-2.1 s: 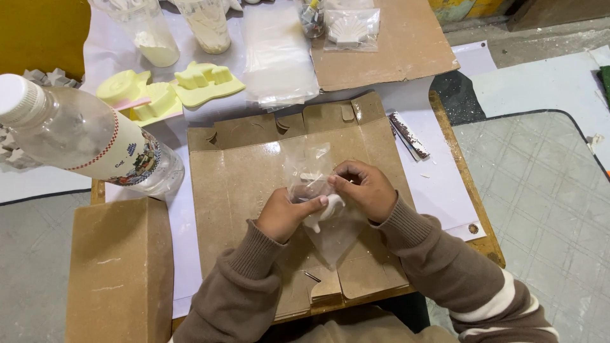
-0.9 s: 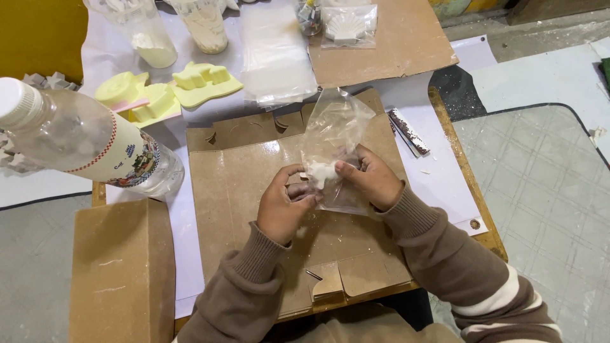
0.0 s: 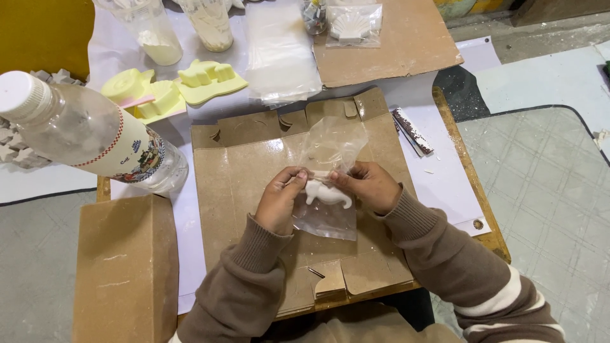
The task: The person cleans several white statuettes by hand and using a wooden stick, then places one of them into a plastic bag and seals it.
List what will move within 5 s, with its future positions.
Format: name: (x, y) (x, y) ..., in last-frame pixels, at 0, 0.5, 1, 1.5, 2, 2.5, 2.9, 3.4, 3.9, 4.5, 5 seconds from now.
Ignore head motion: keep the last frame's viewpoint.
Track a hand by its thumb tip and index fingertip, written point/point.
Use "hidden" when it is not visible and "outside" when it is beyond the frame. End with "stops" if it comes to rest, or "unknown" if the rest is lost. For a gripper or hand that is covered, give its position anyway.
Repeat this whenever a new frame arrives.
clear plastic bag: (329, 179) (326, 173) (338, 152) (336, 157) (330, 172) (329, 177) (331, 175) (286, 161) (299, 168) (308, 179) (317, 188)
white plaster statuette: (327, 194) (324, 197) (326, 176) (322, 180) (323, 193) (323, 193) (332, 195) (304, 173) (319, 183) (324, 199) (335, 209)
left hand: (303, 172)/(309, 172) (296, 170)/(302, 170) (323, 197)/(302, 159) (312, 180)/(310, 167) (309, 175)/(313, 176) (303, 167)/(308, 171) (316, 180)/(319, 174) (313, 177)/(291, 161) (311, 174)/(304, 165) (324, 182)/(316, 196) (338, 207)/(326, 196)
right hand: (334, 176)/(338, 183) (331, 173)/(336, 182) (338, 172)/(342, 163) (335, 177)/(339, 175) (333, 179)/(333, 185) (330, 179)/(339, 192) (341, 172)/(333, 177) (342, 162)/(335, 151) (336, 171)/(329, 163) (330, 182)/(331, 178) (336, 174)/(336, 173)

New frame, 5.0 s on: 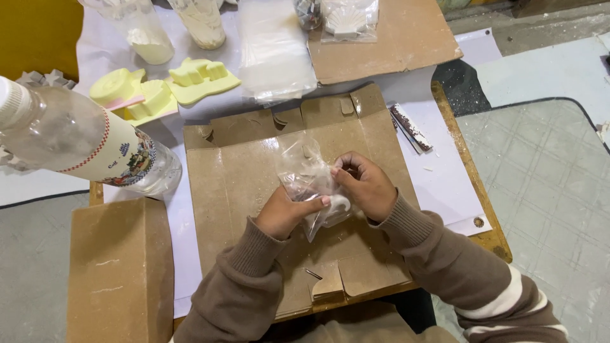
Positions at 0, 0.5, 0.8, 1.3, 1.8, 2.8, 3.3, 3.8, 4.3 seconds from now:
clear plastic bag: (313, 186) (312, 158) (316, 153) (314, 168) (320, 169) (307, 171) (338, 172) (346, 156) (373, 168)
white plaster statuette: (332, 207) (317, 172) (318, 174) (316, 193) (324, 194) (330, 207) (324, 199) (329, 193) (312, 198)
left hand: (334, 204)/(322, 193) (321, 192)/(294, 155) (318, 195)/(291, 151) (300, 171)/(307, 174) (317, 181)/(308, 179) (331, 213)/(325, 192) (331, 209)/(319, 167) (325, 202)/(317, 174) (311, 204)/(303, 167)
right hand: (332, 171)/(332, 170) (342, 155)/(339, 156) (331, 164)/(337, 159) (328, 178)/(330, 185) (325, 173)/(334, 189) (333, 165)/(326, 166) (378, 152)/(371, 149) (388, 157)/(396, 148) (452, 177)/(463, 186)

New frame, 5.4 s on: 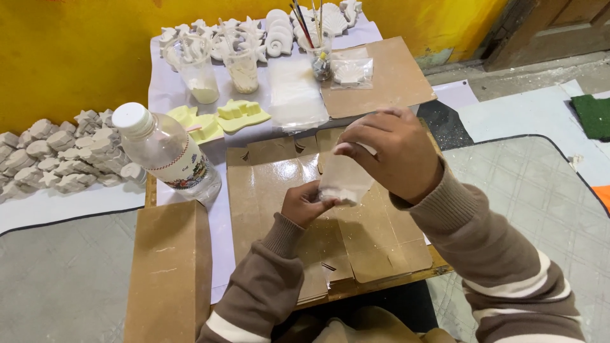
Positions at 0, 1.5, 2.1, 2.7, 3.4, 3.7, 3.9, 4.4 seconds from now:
clear plastic bag: (347, 170) (334, 162) (330, 155) (351, 156) (357, 161) (347, 154) (338, 159) (327, 158)
white plaster statuette: (337, 195) (328, 185) (333, 191) (335, 199) (341, 200) (337, 191) (333, 188) (332, 190)
left hand: (336, 204)/(331, 186) (308, 174)/(312, 173) (332, 191)/(323, 176) (339, 203)/(333, 184) (341, 204)/(335, 184) (333, 191)/(325, 176) (320, 178)/(321, 175) (316, 171)/(319, 172)
right hand: (337, 147)/(341, 144) (339, 171)/(341, 184) (371, 158)/(364, 148) (407, 146)/(397, 126) (389, 130)/(371, 134) (347, 176)/(342, 172) (349, 173)/(343, 172) (349, 169)/(342, 171)

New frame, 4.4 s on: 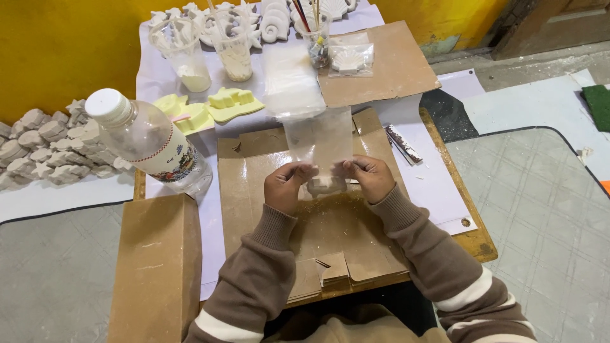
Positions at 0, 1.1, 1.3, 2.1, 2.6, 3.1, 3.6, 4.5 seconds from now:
clear plastic bag: (321, 151) (328, 153) (326, 156) (329, 165) (323, 159) (324, 151) (329, 162) (327, 169)
left hand: (310, 164)/(313, 165) (311, 167)/(311, 167) (302, 164)/(307, 164) (304, 166)/(308, 167) (296, 163)/(299, 165) (306, 170)/(303, 167) (308, 169)/(309, 170) (307, 169)/(303, 159)
right hand: (344, 161)/(337, 164) (348, 158)/(345, 160) (350, 157)/(347, 158) (366, 170)/(349, 161) (341, 172)/(355, 136) (340, 166)/(339, 148) (343, 168)/(346, 157) (347, 165)/(350, 147)

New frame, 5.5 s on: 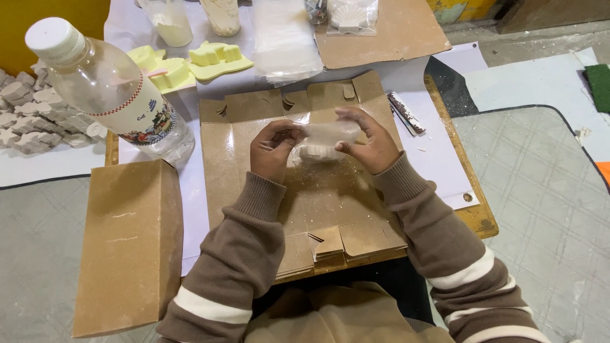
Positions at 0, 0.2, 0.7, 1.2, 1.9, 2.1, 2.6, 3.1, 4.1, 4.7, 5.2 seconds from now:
left hand: (298, 132)/(294, 126) (297, 132)/(293, 125) (296, 127)/(292, 118) (308, 139)/(301, 123) (314, 145)/(304, 125) (312, 145)/(300, 125) (306, 137)/(287, 113) (306, 138)/(287, 112) (304, 133)/(289, 118) (323, 147)/(316, 130) (313, 140)/(311, 129)
right hand: (332, 147)/(336, 111) (337, 143)/(339, 122) (346, 123)/(339, 125) (346, 128)/(347, 106) (337, 144)/(339, 129) (349, 126)/(346, 119) (349, 125)/(344, 115) (343, 129)/(357, 99) (341, 135)/(342, 129) (344, 131)/(343, 133) (336, 145)/(341, 126)

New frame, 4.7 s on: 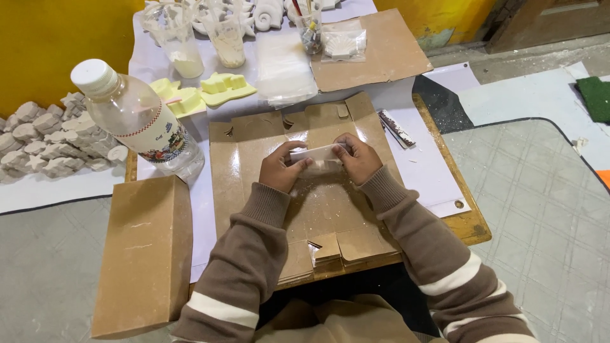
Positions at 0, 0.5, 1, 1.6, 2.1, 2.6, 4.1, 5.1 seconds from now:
clear plastic bag: (318, 162) (319, 162) (321, 165) (317, 172) (316, 171) (318, 165) (334, 55) (338, 55)
white plaster statuette: (320, 167) (319, 165) (321, 168) (317, 172) (316, 171) (318, 165) (330, 59) (336, 61)
left hand: (314, 160)/(307, 145) (305, 154)/(303, 144) (323, 175)/(323, 153) (318, 180)/(314, 163) (317, 178)/(315, 164) (319, 175)/(312, 158) (285, 147)/(286, 137) (282, 112)/(287, 101)
right hand: (333, 146)/(333, 148) (327, 158)/(331, 141) (331, 153)/(323, 146) (327, 181)/(317, 159) (331, 180)/(323, 162) (328, 177)/(323, 155) (343, 58)/(353, 52) (358, 59)/(373, 36)

